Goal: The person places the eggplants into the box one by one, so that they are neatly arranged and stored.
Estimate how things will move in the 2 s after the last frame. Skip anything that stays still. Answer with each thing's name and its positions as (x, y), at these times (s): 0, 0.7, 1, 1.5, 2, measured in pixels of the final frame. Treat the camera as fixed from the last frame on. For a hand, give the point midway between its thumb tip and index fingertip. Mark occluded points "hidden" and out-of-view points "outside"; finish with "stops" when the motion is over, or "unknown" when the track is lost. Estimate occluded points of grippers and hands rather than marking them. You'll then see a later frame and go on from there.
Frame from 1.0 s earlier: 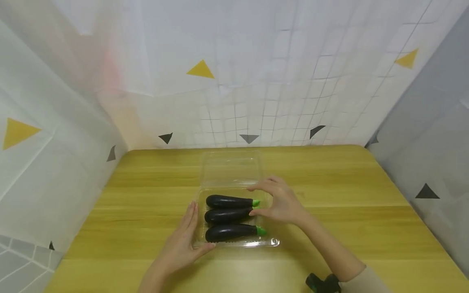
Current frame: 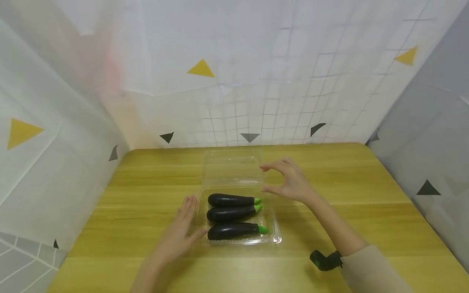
left hand: (205, 213) (205, 189) (205, 184) (207, 178) (208, 178)

